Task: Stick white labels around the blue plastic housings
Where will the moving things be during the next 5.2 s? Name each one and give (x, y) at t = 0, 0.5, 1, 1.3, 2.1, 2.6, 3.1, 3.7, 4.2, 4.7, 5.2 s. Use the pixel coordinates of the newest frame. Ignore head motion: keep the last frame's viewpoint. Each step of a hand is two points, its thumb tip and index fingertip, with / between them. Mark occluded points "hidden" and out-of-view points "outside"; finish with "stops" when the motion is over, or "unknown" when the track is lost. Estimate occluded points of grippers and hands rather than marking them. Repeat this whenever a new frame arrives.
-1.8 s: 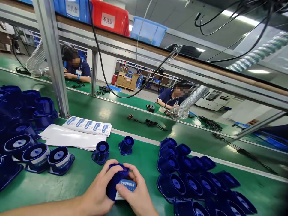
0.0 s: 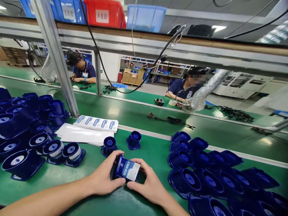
blue plastic housing: (126, 169) (126, 173) (126, 174) (126, 173) (127, 175) (127, 177) (128, 182) (127, 183) (128, 188) (128, 196) outside
white and blue printed label: (131, 170) (130, 175) (131, 176) (130, 175) (131, 178) (131, 182) (130, 184) (130, 185) (129, 191) (131, 201) outside
left hand: (121, 181)/(123, 153) (124, 181)/(125, 163) (128, 184)/(124, 167) (129, 184)/(123, 169) (131, 185)/(125, 170) (133, 170)/(126, 169) (126, 159)/(129, 160) (123, 165)/(128, 162) (125, 169)/(130, 163) (126, 164)/(128, 158) (114, 168)/(125, 165)
right hand: (129, 185)/(130, 163) (127, 182)/(129, 164) (129, 187)/(130, 167) (131, 184)/(131, 167) (132, 180)/(133, 169) (132, 170)/(132, 165) (129, 183)/(128, 166) (119, 194)/(124, 174) (124, 178)/(128, 179) (130, 185)/(124, 164) (131, 190)/(123, 166)

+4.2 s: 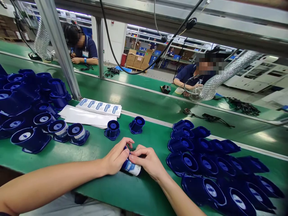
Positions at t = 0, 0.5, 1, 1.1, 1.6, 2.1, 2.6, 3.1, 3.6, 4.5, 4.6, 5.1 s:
blue plastic housing: (131, 165) (131, 171) (120, 188) (119, 192) (159, 140) (163, 144) (159, 137) (160, 140) (160, 139) (159, 140) (160, 140) (163, 142)
white and blue printed label: (132, 168) (134, 176) (125, 198) (131, 187) (158, 141) (160, 146) (154, 139) (155, 143) (155, 139) (155, 141) (156, 142) (163, 145)
left hand: (129, 149)/(134, 144) (130, 145)/(131, 140) (120, 148)/(129, 146) (120, 163)/(131, 152) (121, 147)/(128, 139) (158, 129)/(158, 122) (160, 140)/(153, 126) (157, 133)/(153, 121) (159, 143)/(148, 124) (160, 151)/(158, 123) (160, 153)/(158, 123) (163, 155)/(160, 124)
right hand: (128, 157)/(131, 158) (133, 163)/(128, 145) (134, 167)/(127, 147) (128, 199)/(122, 155) (174, 138)/(150, 136) (179, 150)/(166, 129) (165, 144)/(166, 130) (165, 143)/(167, 129) (165, 141)/(166, 128) (167, 141)/(168, 127) (168, 141)/(168, 127) (174, 139)/(163, 126)

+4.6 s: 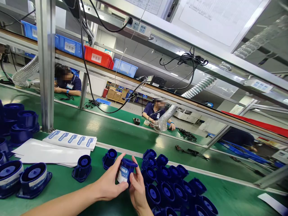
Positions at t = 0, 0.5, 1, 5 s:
blue plastic housing: (126, 172) (129, 174) (125, 178) outside
white and blue printed label: (123, 175) (128, 177) (124, 183) hidden
left hand: (126, 186)/(125, 154) (129, 188)/(126, 156) (122, 182)/(130, 165) unknown
right hand: (132, 171)/(134, 158) (136, 169)/(130, 157) (128, 172)/(132, 157) outside

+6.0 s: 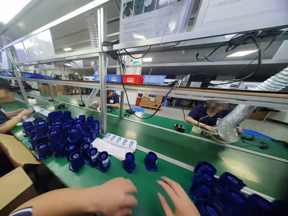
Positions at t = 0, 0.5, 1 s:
blue plastic housing with label: (104, 161) (107, 174) (110, 174)
left hand: (129, 212)/(131, 206) (103, 173)/(113, 165) (78, 142)/(84, 140)

